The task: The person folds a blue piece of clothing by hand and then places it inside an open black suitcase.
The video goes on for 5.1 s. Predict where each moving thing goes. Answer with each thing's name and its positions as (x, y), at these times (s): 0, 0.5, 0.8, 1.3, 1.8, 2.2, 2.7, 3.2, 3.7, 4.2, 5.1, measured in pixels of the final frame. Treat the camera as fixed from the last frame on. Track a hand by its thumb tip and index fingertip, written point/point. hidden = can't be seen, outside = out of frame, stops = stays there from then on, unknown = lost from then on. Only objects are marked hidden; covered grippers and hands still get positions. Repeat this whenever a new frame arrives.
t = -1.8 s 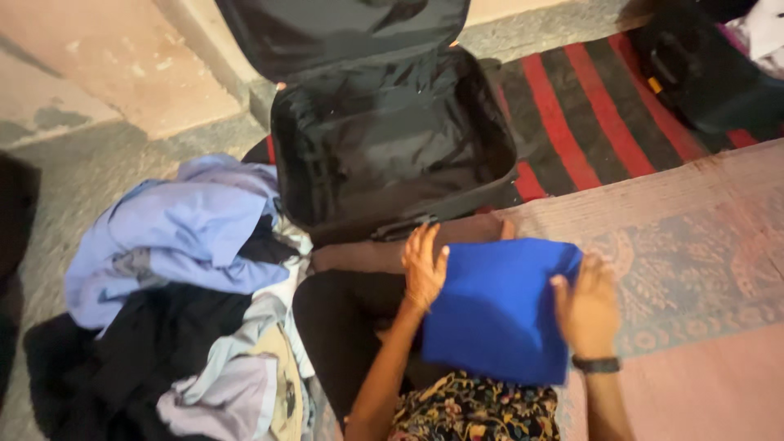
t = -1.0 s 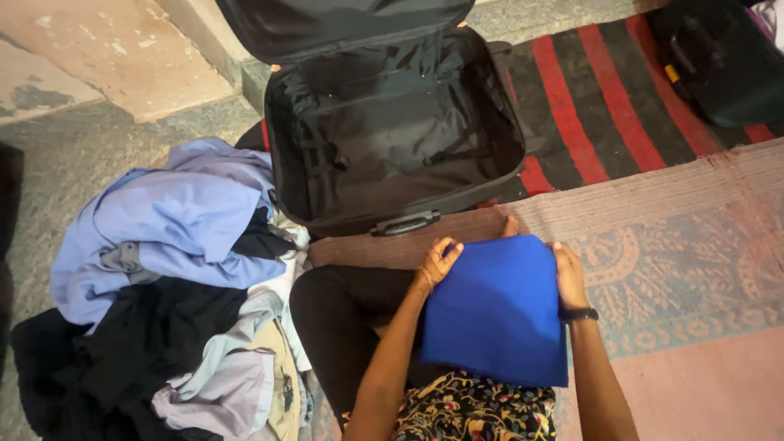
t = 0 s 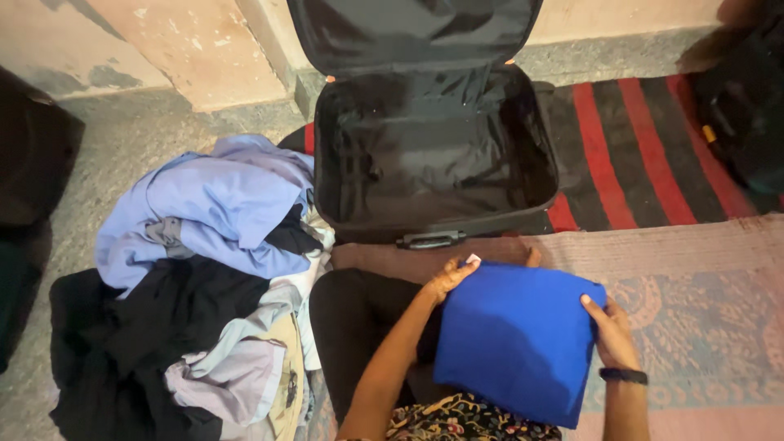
folded royal blue garment: (518, 339) (635, 291) (576, 359) (514, 340) (515, 334) (509, 347) (510, 357) (506, 358) (508, 351) (525, 346) (542, 335)
left hand: (478, 261)/(468, 263) (513, 284)/(515, 246) (534, 307)/(560, 296) (441, 357)/(456, 343) (514, 343)/(515, 304) (511, 300)/(513, 271) (526, 281)/(525, 275) (511, 278)/(511, 268) (477, 301)/(458, 294) (451, 317)/(442, 319) (477, 323)/(464, 321)
right hand: (585, 298)/(579, 295) (712, 364)/(740, 339) (601, 372)/(622, 317) (523, 366)/(533, 324) (515, 333)/(531, 300) (552, 304)/(567, 282) (555, 297)/(558, 292) (540, 303)/(549, 281) (570, 323)/(576, 311) (581, 369)/(594, 351) (571, 401)/(582, 373)

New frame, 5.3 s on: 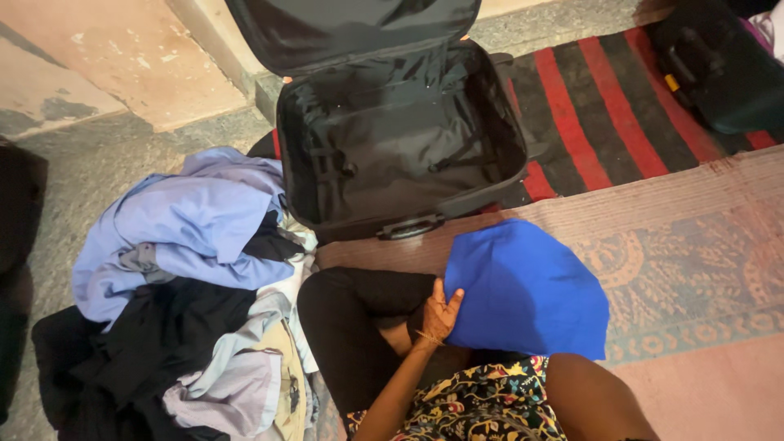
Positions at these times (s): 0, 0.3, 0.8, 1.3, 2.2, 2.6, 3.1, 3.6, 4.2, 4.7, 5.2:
folded royal blue garment: (524, 292) (524, 293) (510, 294) (514, 286) (513, 291) (489, 297) (501, 332) (492, 312) (490, 312) (505, 308) (497, 307)
left hand: (461, 291)/(447, 288) (460, 291)/(449, 291) (442, 288)/(438, 283) (452, 322)/(461, 307) (478, 311)/(462, 275) (439, 293)/(425, 280) (450, 288)/(443, 268) (429, 280)/(414, 267) (430, 267)/(420, 262) (453, 271)/(440, 253) (460, 267)/(456, 258)
right hand: (560, 345)/(568, 314) (572, 357)/(579, 316) (493, 361)/(501, 298) (564, 354)/(562, 322) (499, 317)/(513, 283) (539, 283)/(548, 268) (554, 363)/(559, 357) (541, 271)/(548, 255) (514, 249)/(524, 246) (482, 289)/(489, 255) (546, 317)/(545, 316)

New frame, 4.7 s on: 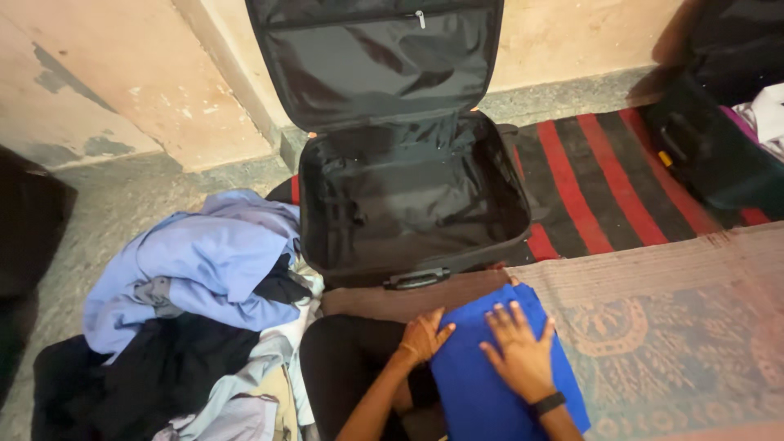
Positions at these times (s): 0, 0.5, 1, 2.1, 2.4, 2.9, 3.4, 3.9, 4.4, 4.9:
folded royal blue garment: (505, 367) (497, 365) (552, 303) (501, 363) (507, 364) (593, 287) (517, 371) (503, 357) (505, 364) (499, 366)
left hand: (454, 325)/(441, 306) (461, 322)/(457, 312) (470, 300)/(462, 274) (456, 298)/(455, 277) (466, 289)/(475, 292) (485, 279)/(482, 230) (442, 407)/(455, 396) (529, 402)/(540, 355) (536, 315)/(535, 293) (468, 359)/(444, 324)
right hand: (482, 346)/(489, 311) (547, 379)/(547, 378) (655, 354)/(665, 342) (531, 341)/(551, 313) (574, 329)/(563, 329) (672, 322)/(692, 281) outside/(561, 422) (513, 375)/(536, 347) (539, 330)/(561, 307) (542, 376)/(559, 358)

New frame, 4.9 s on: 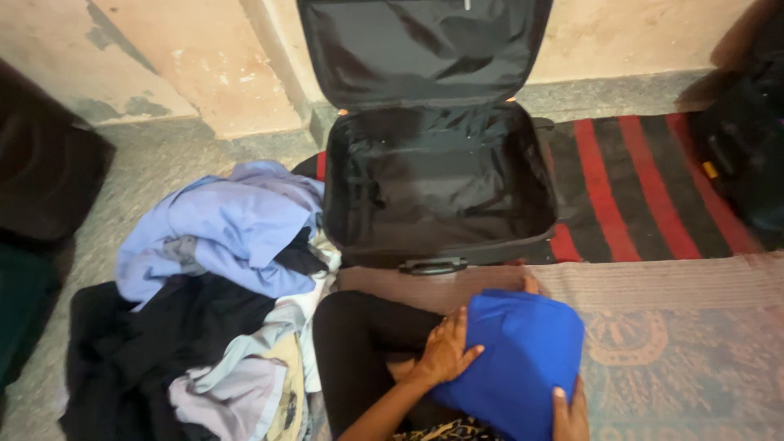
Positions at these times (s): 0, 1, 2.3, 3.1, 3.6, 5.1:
folded royal blue garment: (514, 360) (527, 342) (531, 329) (371, 359) (367, 361) (378, 375)
left hand: (484, 348)/(465, 310) (509, 367)/(506, 326) (454, 321)/(444, 294) (326, 375)/(297, 340) (328, 382)/(299, 369) (338, 363)/(367, 346)
right hand: (558, 377)/(578, 364) (545, 367)/(580, 338) (596, 344)/(632, 301) (423, 366)/(433, 327) (412, 359)/(423, 327) (367, 386)/(357, 350)

